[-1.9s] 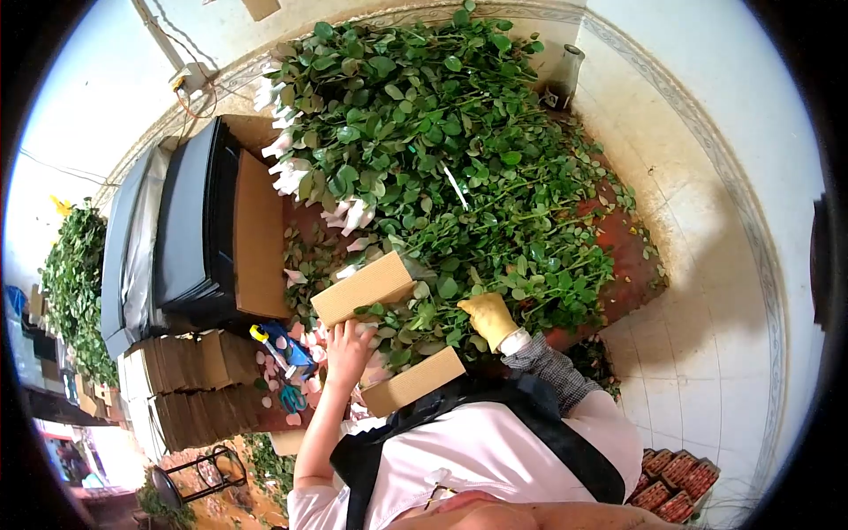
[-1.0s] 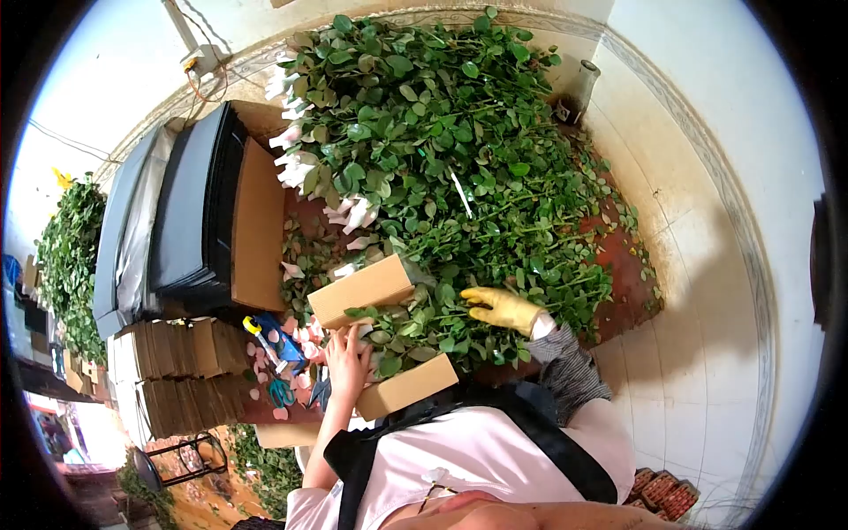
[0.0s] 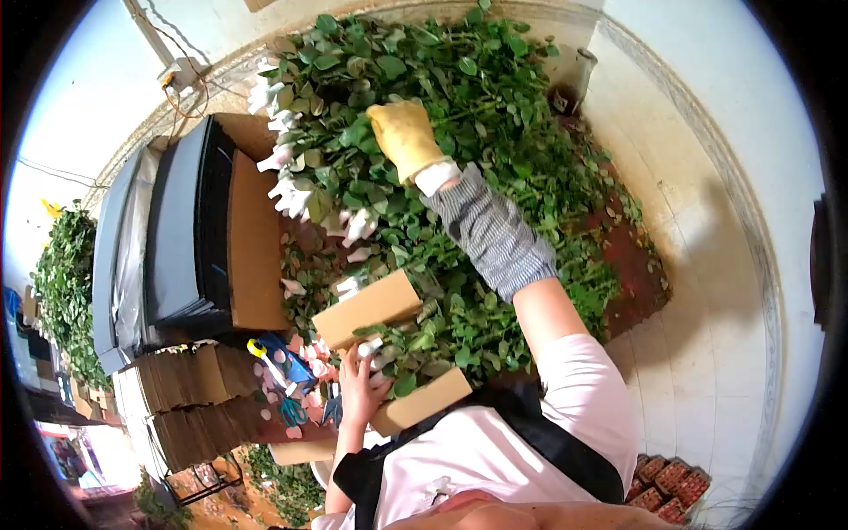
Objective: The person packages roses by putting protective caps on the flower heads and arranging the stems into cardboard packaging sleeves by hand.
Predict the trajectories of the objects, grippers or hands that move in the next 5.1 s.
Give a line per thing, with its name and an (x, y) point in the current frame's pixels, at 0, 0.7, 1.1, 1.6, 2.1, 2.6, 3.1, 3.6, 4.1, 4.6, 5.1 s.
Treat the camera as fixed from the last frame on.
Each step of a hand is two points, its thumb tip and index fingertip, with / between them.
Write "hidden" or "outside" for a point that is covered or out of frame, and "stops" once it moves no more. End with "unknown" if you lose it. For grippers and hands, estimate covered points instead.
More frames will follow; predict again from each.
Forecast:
long-stemmed rose with white cap: (375, 125) (374, 138) (388, 178) (400, 180) hidden hidden hidden hidden hidden hidden hidden
long-stemmed rose with white cap: hidden hidden hidden hidden (400, 125) (401, 167) hidden hidden hidden hidden hidden
leafy rose with white cap: hidden hidden hidden hidden hidden hidden (428, 213) (394, 220) (482, 228) (463, 305) (453, 323)
left hand: (390, 380)/(371, 355) (388, 380)/(373, 353) (388, 380)/(374, 352) (388, 380)/(373, 352) (388, 381)/(374, 351) (387, 379)/(374, 351) (387, 379)/(373, 351) (387, 379)/(373, 352) (388, 379)/(372, 351) (385, 381)/(370, 357) (368, 378)/(348, 358)
right hand: (386, 124)/(382, 121) (382, 147)/(377, 145) (398, 189)/(397, 198) (465, 201)/(453, 189) (413, 133)/(407, 122) (418, 165)/(417, 160) (445, 217)/(444, 218) (420, 216)/(401, 208) (537, 255)/(512, 236) (491, 315)/(482, 298) (467, 334)/(462, 317)

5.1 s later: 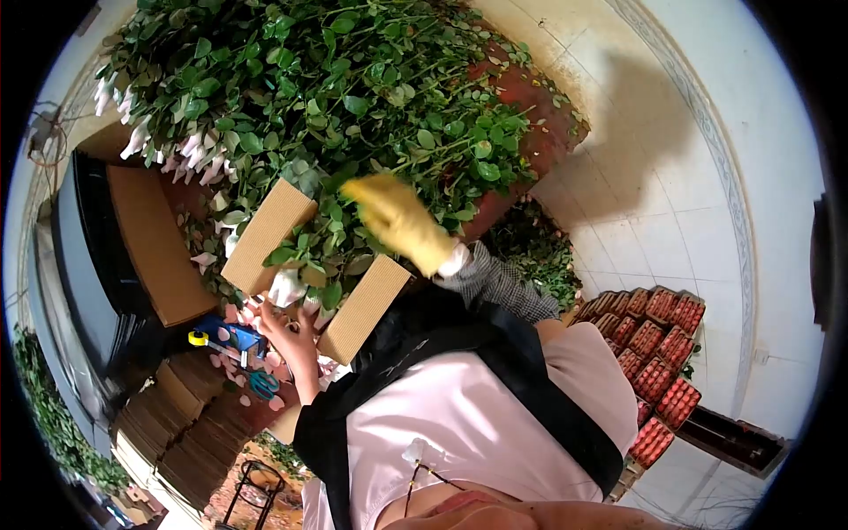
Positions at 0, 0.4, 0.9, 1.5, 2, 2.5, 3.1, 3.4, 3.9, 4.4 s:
white mesh flower cap: hidden (324, 317) (324, 317) (324, 317) (324, 317) (324, 317) (325, 312) (270, 353) hidden hidden
left hand: (300, 309)/(272, 297) (303, 317)/(298, 307) (300, 312)/(296, 308) (314, 298)/(297, 292) (326, 296)/(310, 279) (285, 337)/(280, 332) (310, 322)/(312, 326) (259, 359)/(263, 358) (286, 319)/(291, 319) (293, 290)/(281, 295)
right hand: (369, 211)/(353, 192) (340, 285)/(337, 279) (339, 286)/(334, 276) (315, 276)/(317, 262) (314, 268)/(316, 262) (299, 318)/(280, 318) (344, 283)/(350, 279) (325, 298)/(325, 284) (332, 279)/(332, 271) (321, 278)/(323, 259)

